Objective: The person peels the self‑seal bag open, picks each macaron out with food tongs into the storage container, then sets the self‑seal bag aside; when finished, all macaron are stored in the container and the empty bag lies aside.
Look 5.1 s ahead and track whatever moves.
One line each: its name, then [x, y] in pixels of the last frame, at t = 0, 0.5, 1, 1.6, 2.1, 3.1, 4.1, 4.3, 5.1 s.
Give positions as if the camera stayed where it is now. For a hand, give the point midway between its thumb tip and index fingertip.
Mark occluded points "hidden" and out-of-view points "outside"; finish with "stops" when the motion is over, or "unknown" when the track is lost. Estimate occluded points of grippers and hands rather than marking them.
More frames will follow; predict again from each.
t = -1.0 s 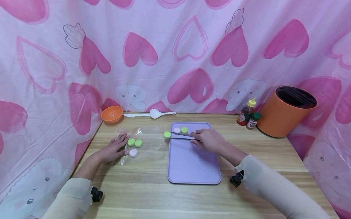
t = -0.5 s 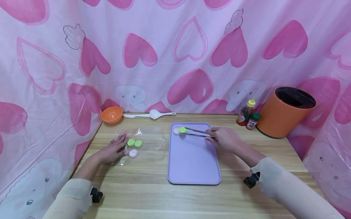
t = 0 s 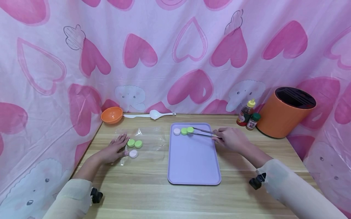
metal food tongs: [207, 133] [207, 134] [208, 135] [208, 133] [196, 134] [175, 141] [159, 144] [158, 144] [155, 144]
right hand: [214, 137] [214, 138] [215, 138] [214, 137] [203, 139] [182, 144] [166, 146] [164, 147] [162, 147]

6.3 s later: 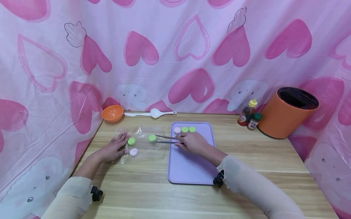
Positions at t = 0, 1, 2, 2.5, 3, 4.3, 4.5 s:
metal food tongs: [171, 140] [190, 140] [194, 141] [194, 141] [194, 140] [164, 146] [161, 148]
green macaron: [152, 139] [171, 137] [177, 137] stops
right hand: [176, 144] [195, 144] [200, 145] [201, 145] [199, 143] [171, 150] [168, 151]

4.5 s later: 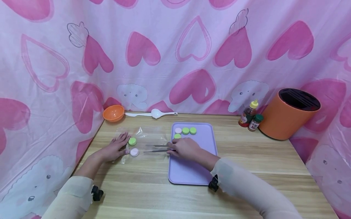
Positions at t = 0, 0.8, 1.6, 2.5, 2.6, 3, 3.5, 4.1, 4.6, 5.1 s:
metal food tongs: [162, 148] [153, 151] [158, 149] [173, 145] [176, 144] [186, 142] [197, 141] [203, 141] stops
pink macaron: [134, 152] [134, 152] [139, 149] [155, 143] [157, 142] [167, 138] [179, 136] [186, 137] stops
right hand: [169, 152] [161, 154] [165, 153] [180, 148] [182, 147] [192, 145] [204, 144] [210, 146] stops

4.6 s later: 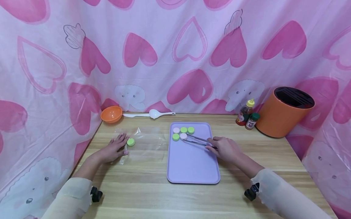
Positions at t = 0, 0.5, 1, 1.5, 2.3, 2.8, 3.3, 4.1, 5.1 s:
metal food tongs: [200, 141] [201, 140] [193, 139] [177, 142] [160, 144] [152, 143] [149, 143] [149, 143] [158, 141]
green macaron: [131, 142] [131, 142] [131, 142] [131, 142] [131, 142] [131, 142] [131, 142] [132, 142] [140, 140]
right hand: [207, 147] [208, 145] [198, 143] [183, 145] [167, 148] [157, 147] [155, 146] [154, 146] [163, 145]

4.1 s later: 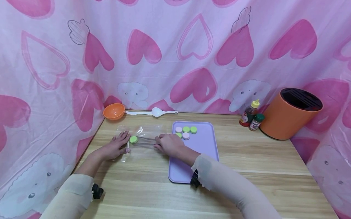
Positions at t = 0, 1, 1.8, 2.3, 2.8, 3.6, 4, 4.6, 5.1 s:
metal food tongs: [151, 142] [161, 140] [172, 138] [181, 138] [192, 138] [207, 139] [210, 140] stops
green macaron: [134, 140] [143, 138] [154, 136] [164, 134] [174, 133] [189, 133] [193, 134] stops
right hand: [156, 145] [165, 144] [177, 143] [187, 142] [197, 142] [214, 144] [218, 145] stops

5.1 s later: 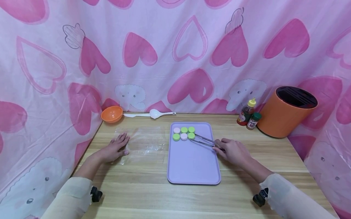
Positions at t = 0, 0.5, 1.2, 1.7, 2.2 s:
metal food tongs: [208, 142] [210, 141] [228, 141] [238, 143] [239, 145]
right hand: [215, 148] [219, 147] [236, 147] [244, 150] [242, 155]

